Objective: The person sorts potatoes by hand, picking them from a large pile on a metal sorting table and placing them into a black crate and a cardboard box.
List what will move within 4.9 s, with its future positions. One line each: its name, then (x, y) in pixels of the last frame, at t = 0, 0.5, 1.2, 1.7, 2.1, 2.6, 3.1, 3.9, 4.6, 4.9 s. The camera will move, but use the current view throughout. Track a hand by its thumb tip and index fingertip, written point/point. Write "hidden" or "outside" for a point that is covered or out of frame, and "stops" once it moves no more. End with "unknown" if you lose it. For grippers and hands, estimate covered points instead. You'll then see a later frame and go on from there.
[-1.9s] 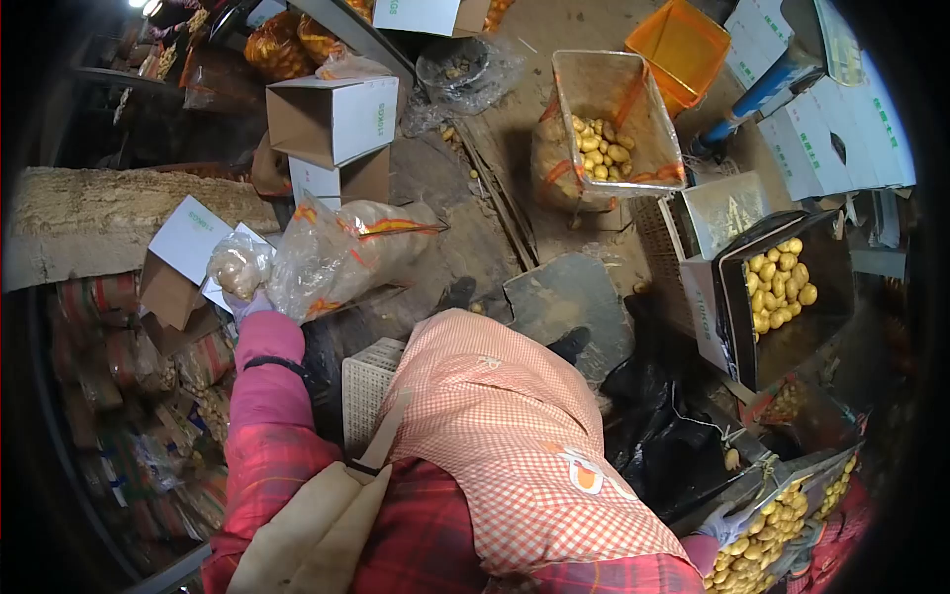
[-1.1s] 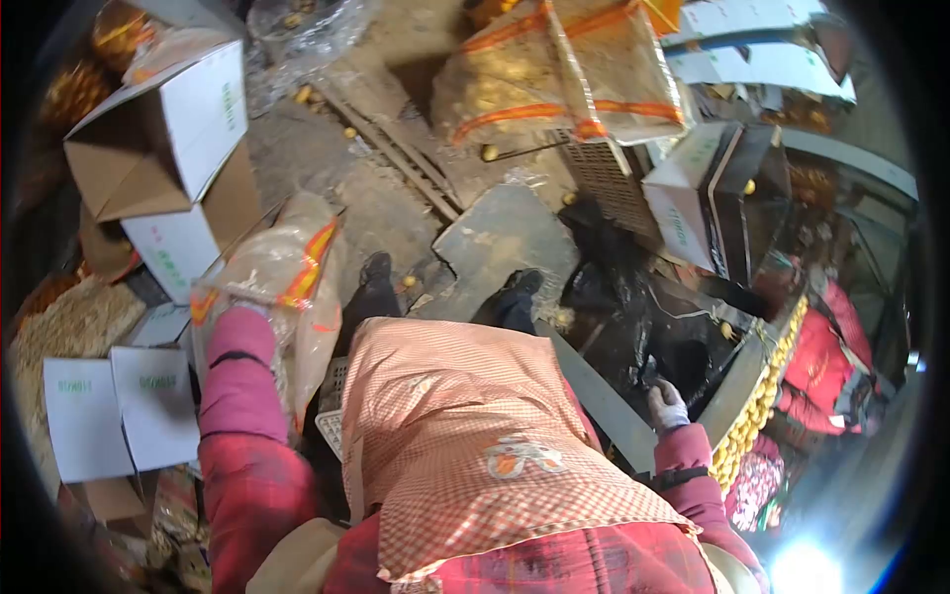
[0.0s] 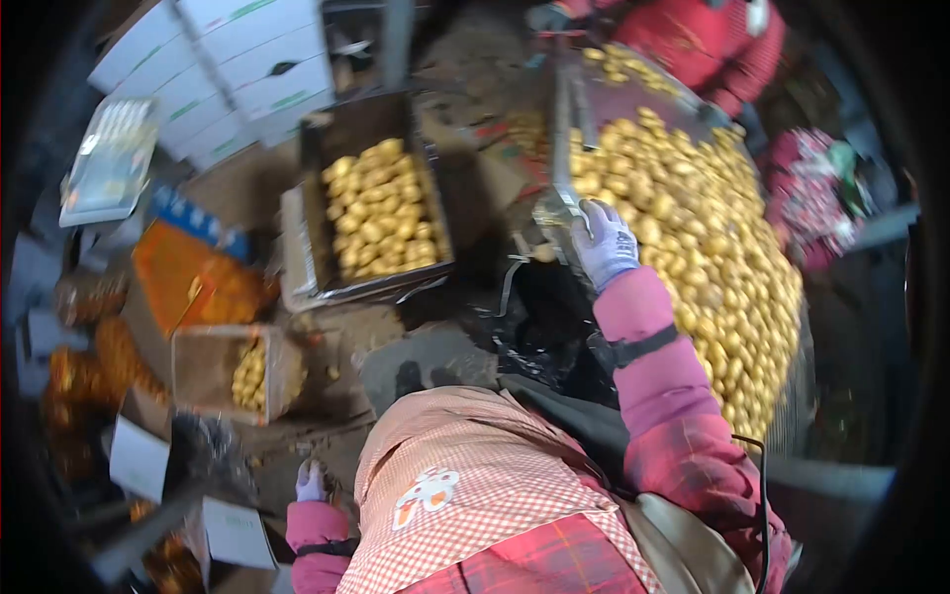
grey stone-like lump: hidden hidden (739, 227) (729, 225) (711, 194) (633, 200) (634, 196) (626, 192) (604, 182) (468, 184)
left hand: (312, 460)/(312, 455) (324, 307)/(328, 299) (627, 186)/(609, 189) (681, 211)/(670, 227) (693, 169)/(694, 190) (634, 176)/(640, 210) (628, 170)/(646, 205) (614, 165)/(642, 200) (586, 158)/(621, 184) (441, 178)/(481, 181)
right hand: (578, 223)/(585, 204) (602, 289)/(620, 261) (747, 224)/(745, 228) (728, 217)/(727, 221) (723, 190)/(710, 181) (702, 273)/(708, 256) (700, 274)/(705, 255) (731, 266)/(734, 252) (674, 196)/(674, 183) (676, 201)/(674, 194)

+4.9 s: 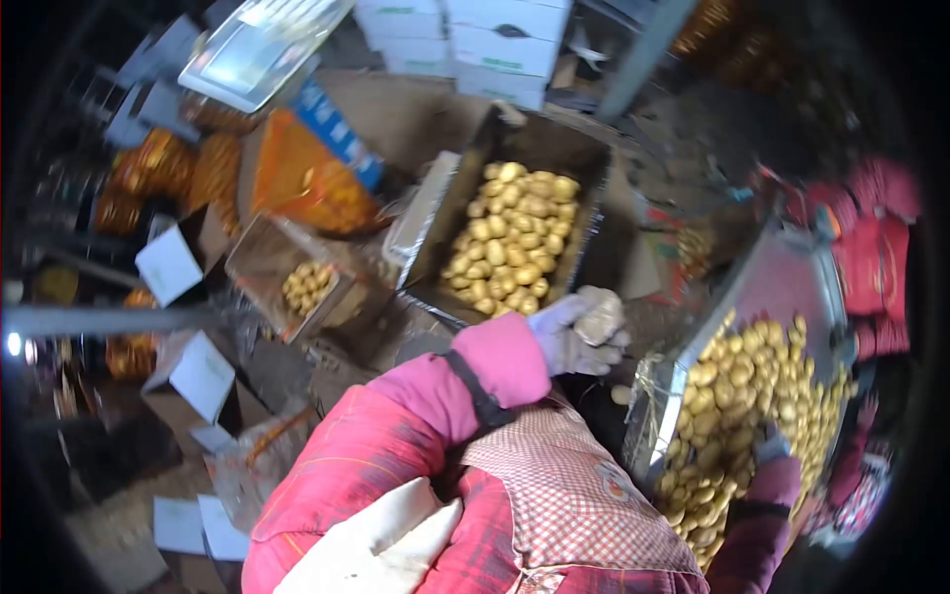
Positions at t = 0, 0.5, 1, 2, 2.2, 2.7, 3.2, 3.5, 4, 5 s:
grey stone-like lump: (598, 315) (265, 355) hidden hidden hidden hidden hidden hidden hidden hidden
blemished yellow potato: hidden hidden hidden (533, 291) (339, 280) hidden hidden hidden hidden hidden
left hand: (578, 291)/(613, 319) (249, 340)/(260, 345) (393, 256)/(429, 262) (519, 251)/(539, 259) (327, 256)/(341, 256) (629, 259)/(631, 228) (737, 425)/(755, 409) (759, 385)/(764, 367) (727, 406)/(744, 396) (745, 412)/(755, 397)
right hand: (755, 433)/(760, 423) (766, 417)/(777, 411) (744, 363)/(752, 343) (735, 498)/(742, 489) (735, 497)/(741, 488) (740, 507)/(759, 497) (736, 486)/(764, 473) (748, 474)/(763, 458) (791, 413)/(793, 410) (746, 494)/(751, 490)

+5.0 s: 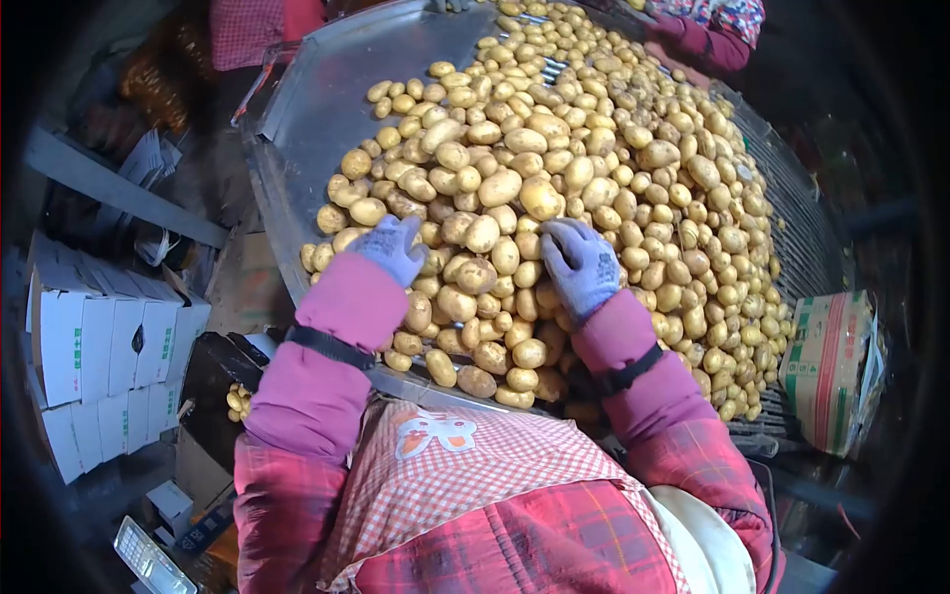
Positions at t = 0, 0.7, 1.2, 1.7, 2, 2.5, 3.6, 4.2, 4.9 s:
oblong pale potato: hidden (373, 361) (308, 412) (365, 419) (372, 428) (335, 447) (323, 591) hidden hidden
small round yellow potato: hidden hidden hidden (378, 440) (380, 450) (353, 466) (334, 585) hidden hidden
left hand: (420, 247)/(413, 217) (352, 347)/(385, 342) (284, 390)/(322, 395) (339, 399)/(377, 398) (347, 415)/(382, 401) (305, 446)/(337, 415) (309, 593)/(313, 581) (243, 410)/(224, 393) (417, 284)/(416, 223)
right hand: (547, 244)/(548, 229) (533, 226)/(538, 218) (375, 298)/(389, 281) (548, 402)/(566, 378) (510, 390)/(536, 364) (586, 281)/(614, 254) (420, 351)/(415, 332) (455, 352)/(457, 334) (479, 303)/(455, 242)

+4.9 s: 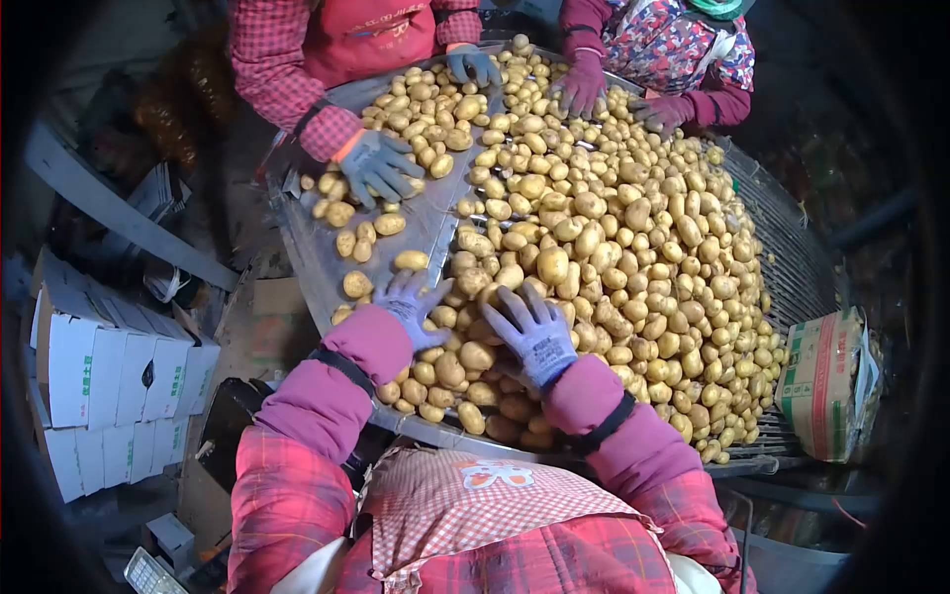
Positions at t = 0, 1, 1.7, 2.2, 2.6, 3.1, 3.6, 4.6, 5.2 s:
large round dirt-speckled potato: hidden hidden hidden (533, 198) (542, 215) (537, 234) (539, 227) (531, 226) (523, 226)
left hand: (447, 341)/(445, 286) (459, 280)/(458, 240) (411, 162)/(408, 171) (317, 201)/(297, 189) (317, 204)/(311, 206) (451, 150)/(457, 156) (400, 219)/(390, 205) (462, 276)/(466, 230) (438, 205)/(433, 196)
right hand: (504, 358)/(485, 306) (577, 211)/(583, 198) (564, 194)/(567, 174) (560, 186)/(528, 181) (568, 190)/(536, 188) (544, 191)/(510, 182) (551, 185)/(520, 181) (547, 195)/(524, 187) (535, 192)/(512, 186)

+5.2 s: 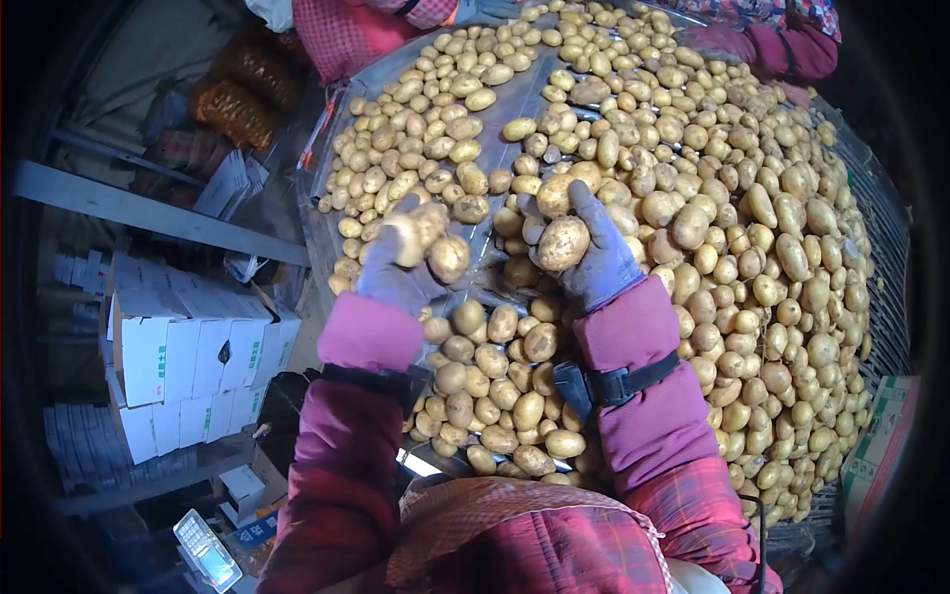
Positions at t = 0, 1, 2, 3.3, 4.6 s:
large round dirt-speckled potato: (563, 244) (483, 460) (485, 499) hidden hidden
oval golden potato: (557, 195) (450, 411) (446, 472) (346, 541) hidden
large oval yellow potato: (401, 241) (309, 420) (314, 558) (337, 548) outside
large potato with dark spots: (427, 224) (337, 415) (313, 545) (326, 534) (367, 586)
round brownish potato: (448, 258) (368, 437) (340, 549) hidden hidden
left hand: (423, 237)/(438, 212) (276, 410)/(327, 389) (302, 565)/(300, 542) (307, 540)/(309, 522) outside/(351, 590)
right hand: (578, 198)/(550, 187) (464, 405)/(432, 391) (435, 472)/(436, 455) (308, 533)/(305, 508) (418, 495)/(426, 477)

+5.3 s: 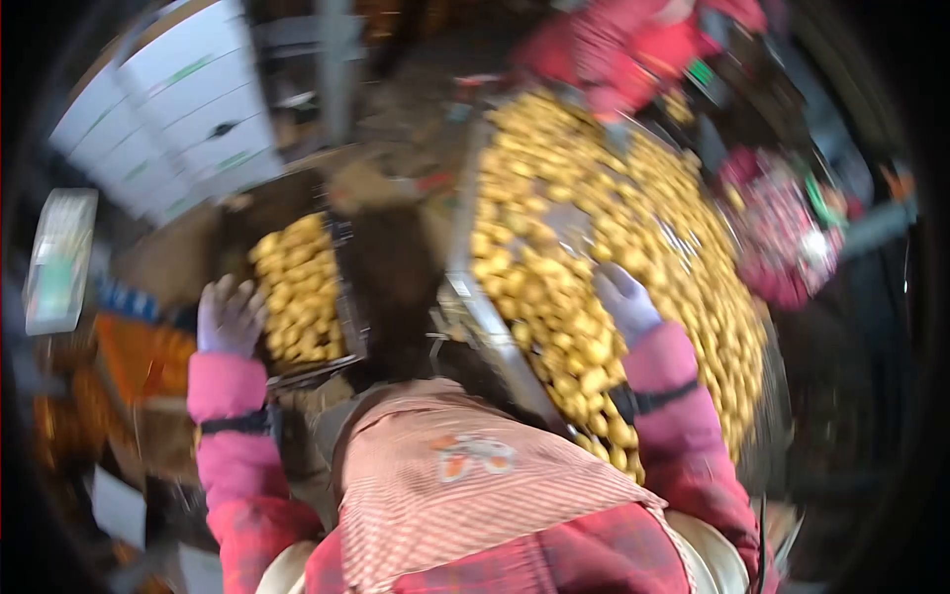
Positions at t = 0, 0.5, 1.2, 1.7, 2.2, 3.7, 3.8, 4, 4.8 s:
small oval yellow potato: hidden hidden hidden hidden hidden (515, 225) (515, 225) (526, 212) (355, 280)
left hand: (208, 288)/(230, 279) (531, 316)/(534, 301) (520, 242)/(514, 216) (518, 238)/(511, 216) (522, 239)/(523, 215) (517, 237)/(515, 210) (519, 236)/(515, 209) (529, 223)/(524, 203) (348, 263)/(366, 259)
right hand: (596, 283)/(593, 273) (554, 281)/(557, 255) (582, 203)/(587, 198) (507, 189)/(507, 166) (538, 165)/(541, 152) (589, 248)/(596, 218) (587, 248)/(592, 217) (590, 250)/(599, 222) (574, 271)/(588, 242)

